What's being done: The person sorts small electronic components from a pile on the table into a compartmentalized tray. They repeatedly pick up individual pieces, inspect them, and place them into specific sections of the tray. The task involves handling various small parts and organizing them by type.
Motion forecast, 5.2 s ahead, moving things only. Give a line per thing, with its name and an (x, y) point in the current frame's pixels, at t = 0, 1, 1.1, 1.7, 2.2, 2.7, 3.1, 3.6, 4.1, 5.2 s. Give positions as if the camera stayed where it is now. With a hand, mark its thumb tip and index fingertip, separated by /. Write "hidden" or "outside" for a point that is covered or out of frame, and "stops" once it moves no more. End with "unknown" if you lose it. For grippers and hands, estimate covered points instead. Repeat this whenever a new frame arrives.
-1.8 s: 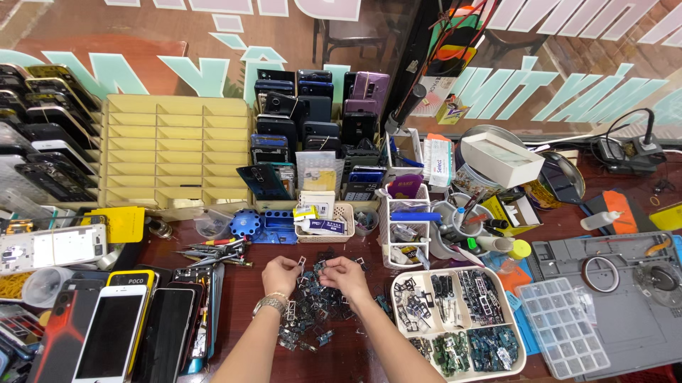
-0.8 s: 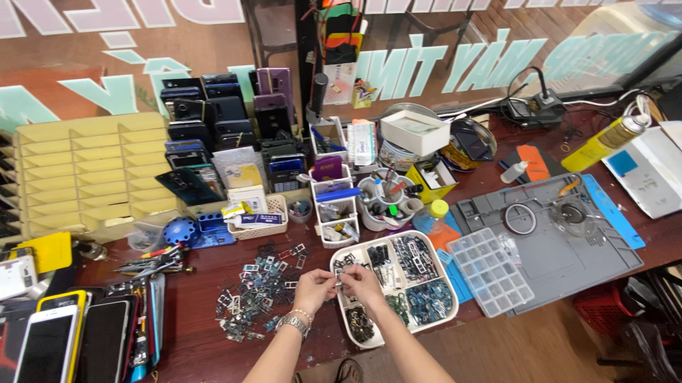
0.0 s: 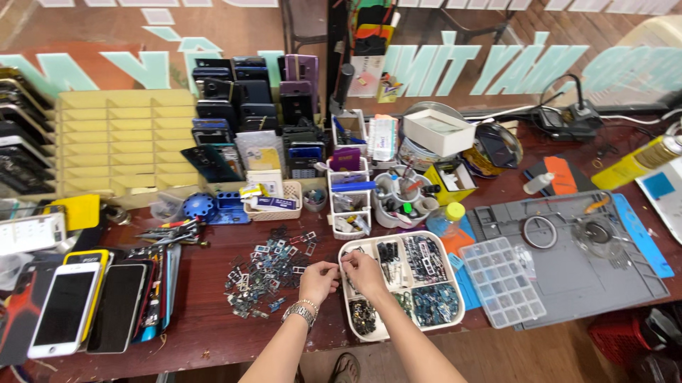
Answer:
blue SIM card tray: hidden hidden hidden hidden hidden (326, 263) (389, 283) (439, 286) (446, 281) hidden
left hand: (335, 269)/(337, 268) (264, 259)/(263, 256) (265, 257)/(265, 254) (271, 245)/(276, 236) (271, 243)/(271, 241) (324, 261)/(328, 261) (375, 286)/(374, 282) (415, 292)/(413, 287) (430, 294)/(430, 286) (339, 260)/(337, 261)
right hand: (345, 264)/(345, 260) (283, 255)/(289, 241) (283, 255)/(290, 242) (286, 253)/(291, 242) (292, 251)/(296, 245) (331, 262)/(333, 260) (390, 285)/(390, 282) (441, 291)/(443, 287) (450, 289)/(452, 281) (354, 264)/(355, 262)

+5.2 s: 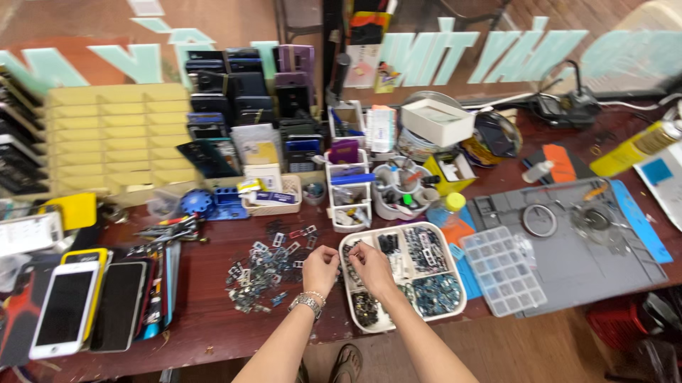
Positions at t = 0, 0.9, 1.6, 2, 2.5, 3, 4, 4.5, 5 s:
dark gray SIM card tray: hidden hidden (288, 253) (299, 256) (342, 261) (379, 262) hidden hidden hidden
left hand: (337, 255)/(335, 256) (247, 268)/(247, 266) (281, 251)/(287, 250) (296, 255)/(299, 254) (336, 256)/(338, 258) (373, 257)/(374, 257) (381, 254)/(385, 250) (298, 257)/(296, 253) (269, 244)/(267, 239)
right hand: (352, 259)/(353, 257) (267, 281)/(265, 271) (292, 259)/(295, 257) (298, 259)/(303, 255) (347, 260)/(348, 259) (386, 261)/(383, 258) (388, 254)/(390, 247) (324, 263)/(324, 256) (288, 242)/(289, 232)

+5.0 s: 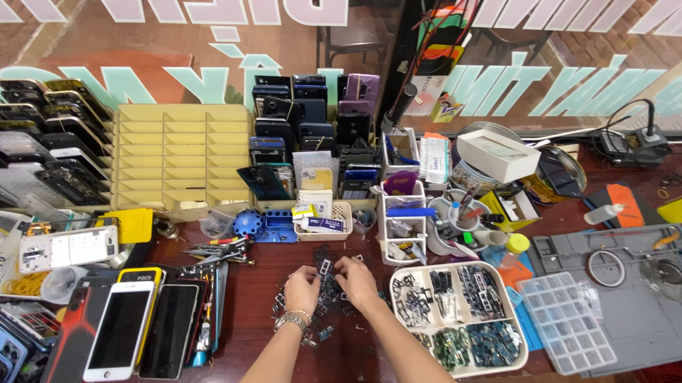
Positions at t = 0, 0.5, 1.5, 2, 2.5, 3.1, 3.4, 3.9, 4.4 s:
silver SIM card tray: (325, 267) (325, 269) (341, 274) (383, 281) (460, 294) (493, 301) hidden hidden hidden
left hand: (317, 277)/(314, 272) (317, 276)/(315, 271) (335, 278)/(333, 273) (381, 281)/(384, 279) (453, 290)/(448, 283) (471, 302)/(473, 295) (452, 297)/(454, 292) (362, 292)/(362, 289) (357, 295)/(357, 292)
right hand: (338, 278)/(340, 268) (328, 274)/(334, 264) (348, 271)/(348, 267) (390, 281)/(391, 275) (467, 300)/(468, 301) (503, 313)/(502, 306) (465, 298)/(466, 293) (399, 302)/(400, 296) (381, 311)/(377, 302)

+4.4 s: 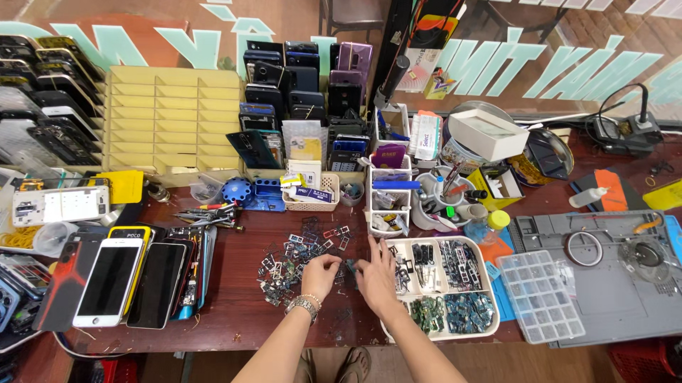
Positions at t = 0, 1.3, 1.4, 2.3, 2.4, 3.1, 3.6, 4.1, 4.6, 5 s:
blue SIM card tray: hidden (344, 268) (345, 266) (393, 275) (426, 283) (473, 301) hidden hidden hidden hidden
left hand: (337, 262)/(338, 260) (331, 278)/(340, 265) (333, 275)/(340, 264) (388, 276)/(388, 274) (412, 285)/(416, 284) (457, 326)/(458, 310) (402, 276)/(404, 272) (327, 268)/(327, 267) (336, 284)/(332, 278) (331, 281)/(328, 278)
right hand: (359, 276)/(356, 268) (354, 269)/(357, 262) (346, 272)/(351, 260) (395, 283)/(396, 274) (427, 291)/(428, 281) (478, 309)/(482, 302) (415, 279)/(416, 275) (354, 283)/(355, 277) (351, 279)/(355, 275) (360, 272)/(365, 270)

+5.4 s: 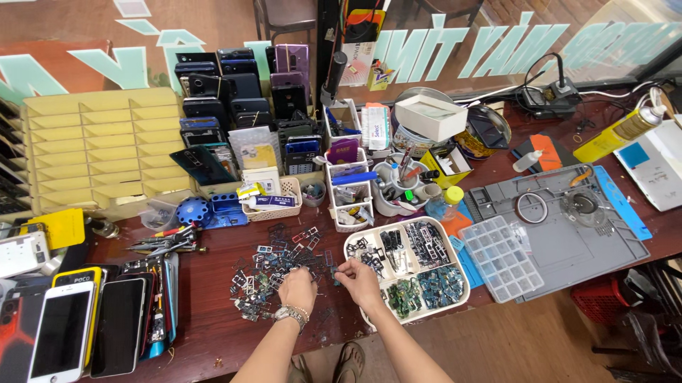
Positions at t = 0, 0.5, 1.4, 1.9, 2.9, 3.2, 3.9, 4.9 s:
black SIM card tray: (334, 270) (336, 271) (366, 258) (427, 252) hidden hidden hidden hidden
teal SIM card tray: hidden hidden hidden hidden (338, 276) (338, 276) (340, 270) (461, 277)
left hand: (313, 284)/(309, 280) (318, 286)/(310, 280) (363, 259)/(361, 256) (411, 263)/(412, 259) (318, 262)/(320, 259) (316, 265)/(319, 262) (336, 274)/(336, 272) (429, 282)/(436, 275)
right hand: (337, 275)/(340, 273) (341, 277)/(345, 273) (371, 263)/(371, 262) (429, 256)/(431, 253) (349, 268)/(350, 262) (343, 286)/(339, 265) (346, 269)/(349, 265) (459, 279)/(465, 274)

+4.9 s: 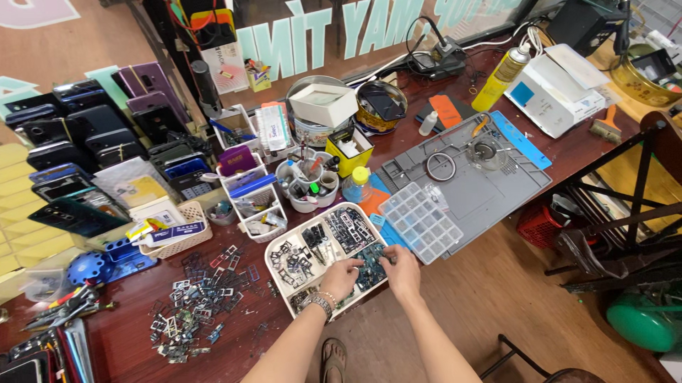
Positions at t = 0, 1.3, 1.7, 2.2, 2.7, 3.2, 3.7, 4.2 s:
left hand: (357, 270)/(363, 261) (260, 277)/(265, 273) (216, 291)/(217, 287) (195, 298)/(194, 294) (193, 298)/(193, 294) (188, 295)/(186, 291) (189, 294)/(191, 292) (193, 297)/(196, 291)
right hand: (382, 259)/(387, 253) (272, 272)/(272, 268) (237, 285)/(237, 280) (209, 300)/(209, 287) (212, 288)/(214, 283) (207, 292)/(212, 288) (205, 294)/(203, 276) (206, 297)/(203, 280)

